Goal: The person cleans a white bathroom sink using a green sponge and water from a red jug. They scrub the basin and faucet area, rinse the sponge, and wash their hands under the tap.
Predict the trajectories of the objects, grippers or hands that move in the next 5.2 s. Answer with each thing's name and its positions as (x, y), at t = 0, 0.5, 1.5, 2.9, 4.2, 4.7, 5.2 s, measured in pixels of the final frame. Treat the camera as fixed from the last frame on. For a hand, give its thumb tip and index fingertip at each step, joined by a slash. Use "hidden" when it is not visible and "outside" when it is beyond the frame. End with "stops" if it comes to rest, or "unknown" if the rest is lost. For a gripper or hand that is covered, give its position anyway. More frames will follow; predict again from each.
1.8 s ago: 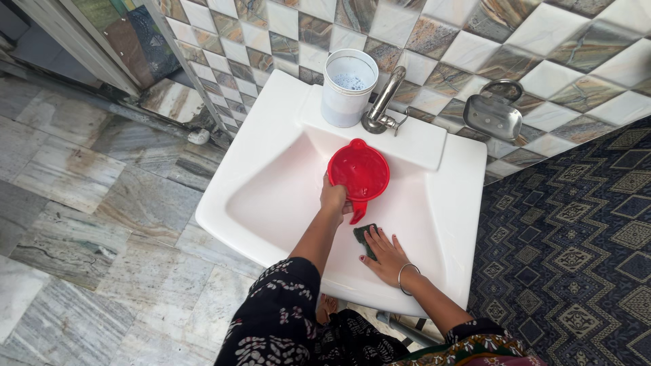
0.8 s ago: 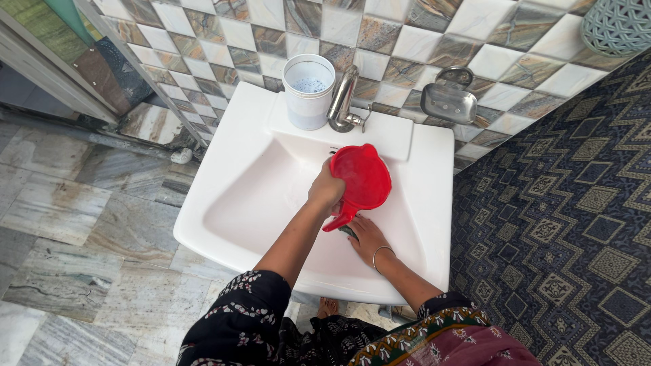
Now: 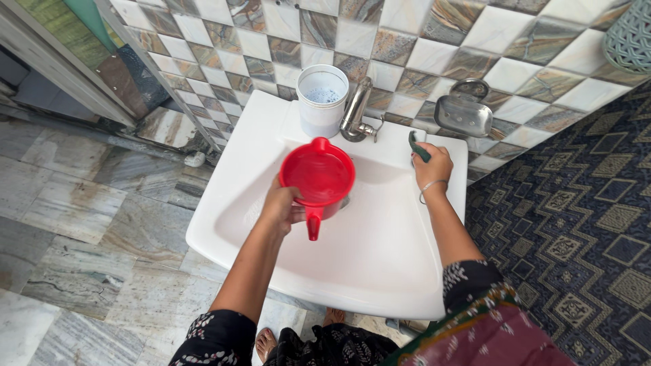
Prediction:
red plastic jug: (317, 177) (248, 110) (254, 85) stops
green scouring sponge: (418, 147) (389, 134) (382, 132) (384, 145) (373, 120) (378, 126) (379, 141)
left hand: (300, 195)/(292, 167) (242, 130)/(226, 108) (230, 97)/(206, 94) (368, 174)/(360, 136) stops
right hand: (411, 156)/(414, 146) (386, 153)/(381, 141) (379, 144)/(374, 132) (387, 156)/(377, 148) (379, 131)/(368, 124) (383, 137)/(372, 129) (384, 155)/(370, 143)

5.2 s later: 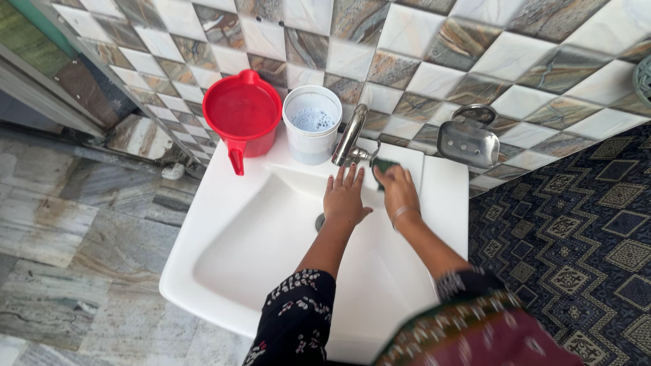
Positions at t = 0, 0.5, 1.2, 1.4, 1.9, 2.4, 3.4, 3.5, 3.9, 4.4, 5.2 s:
green scouring sponge: (384, 170) (388, 171) (367, 171) (369, 165) (385, 150) (385, 158) (416, 186) (439, 201) (441, 198) (444, 177) (418, 265)
left hand: (371, 211)/(361, 166) (375, 212)/(363, 166) (359, 198)/(358, 164) (361, 194)/(357, 163) (353, 191)/(358, 163) (353, 192)/(360, 163) (359, 195)/(361, 163) (374, 195)/(372, 167) (405, 203)/(409, 174) (398, 202)/(408, 172) (337, 248)/(332, 217)
right hand: (389, 185)/(373, 172) (393, 188)/(378, 173) (370, 177)/(362, 161) (367, 177)/(362, 160) (389, 165)/(377, 151) (388, 172)/(376, 156) (399, 201)/(419, 175) (415, 214)/(439, 187) (418, 217)/(441, 185) (431, 192)/(438, 167) (427, 292)/(412, 269)

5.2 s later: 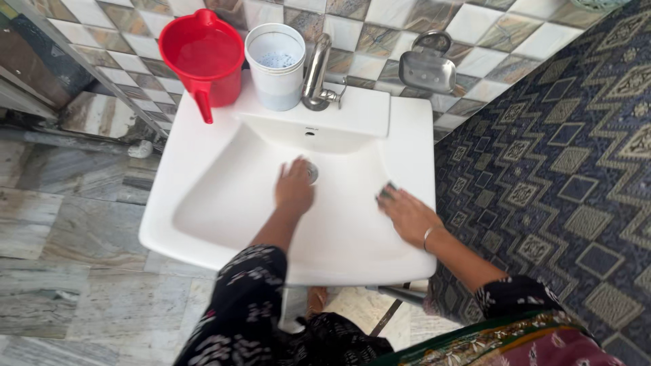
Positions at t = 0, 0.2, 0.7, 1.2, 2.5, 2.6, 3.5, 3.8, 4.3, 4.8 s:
green scouring sponge: (388, 193) (390, 233) (330, 248) (248, 237) (292, 176) (318, 181) (306, 180) (300, 174) (297, 165) (307, 173)
left hand: (314, 186)/(306, 160) (249, 225)/(239, 205) (211, 226)/(213, 223) (217, 233)/(218, 231) unknown
right hand: (396, 215)/(383, 197) (378, 248)/(376, 231) (325, 263)/(322, 242) (238, 252)/(240, 238) (286, 205)/(285, 180) (314, 209)/(310, 183) (309, 185)/(302, 174) (300, 176)/(302, 170) (300, 164)/(305, 164) (308, 177)/(309, 171)

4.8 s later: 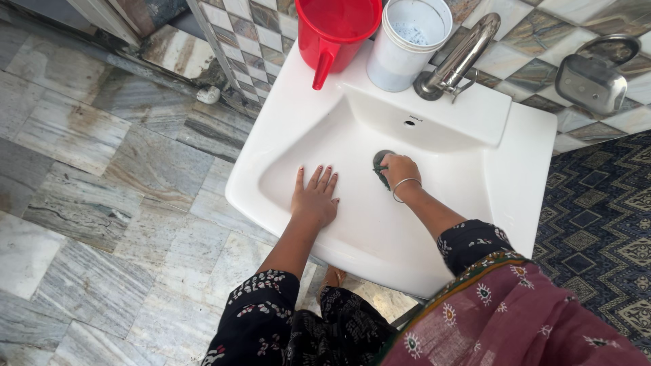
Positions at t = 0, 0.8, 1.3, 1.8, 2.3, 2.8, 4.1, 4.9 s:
green scouring sponge: (381, 167) (402, 153) (370, 151) (355, 136) (420, 161) (403, 174) (407, 18) (353, 116)
left hand: (336, 198)/(336, 173) (334, 197)/(333, 173) (334, 197)/(334, 172) (337, 197)/(336, 172) (333, 192)/(332, 168) (332, 192)/(328, 166) (333, 199)/(333, 173) (337, 103)/(355, 76)
right hand: (382, 171)/(384, 166) (398, 163)/(398, 156) (377, 160)/(377, 159) (364, 146)/(363, 139) (419, 167)/(416, 161) (405, 183)/(398, 174) (415, 22)/(414, 12) (351, 118)/(360, 119)

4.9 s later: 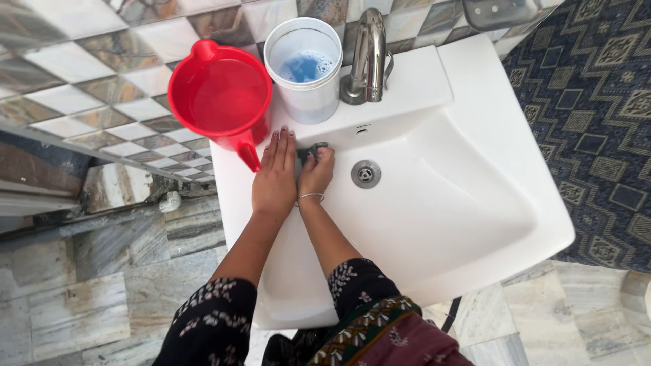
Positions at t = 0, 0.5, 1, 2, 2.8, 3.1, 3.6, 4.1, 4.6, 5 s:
green scouring sponge: (310, 155) (321, 153) (366, 143) (308, 149) (319, 145) (361, 132) (427, 115) (400, 139) (421, 123) (342, 155)
right hand: (310, 157)/(318, 152) (333, 153)/(340, 146) (362, 150)/(369, 141) (330, 157)/(328, 147) (337, 145)/(336, 135) (361, 135)/(361, 123) (423, 120)/(428, 110) (409, 134)/(411, 131) (419, 127)/(420, 124) (351, 151)/(350, 149)

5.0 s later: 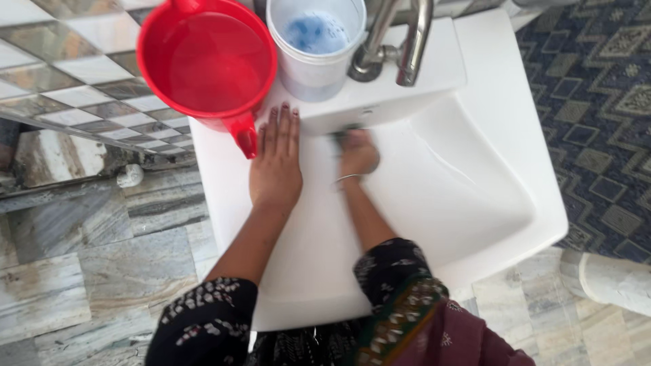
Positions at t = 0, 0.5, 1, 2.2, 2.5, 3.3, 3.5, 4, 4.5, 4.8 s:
green scouring sponge: (346, 136) (363, 134) (376, 145) (353, 135) (337, 145) (372, 186) (394, 130) (420, 126) (386, 132) (314, 145)
right hand: (356, 131)/(355, 129) (370, 144)/(362, 134) (376, 159)/(365, 144) (329, 174)/(351, 140) (341, 191)/(342, 158) (374, 219)/(377, 184) (366, 171)/(390, 136) (401, 163)/(411, 132) (390, 150)/(385, 133) (317, 167)/(315, 147)

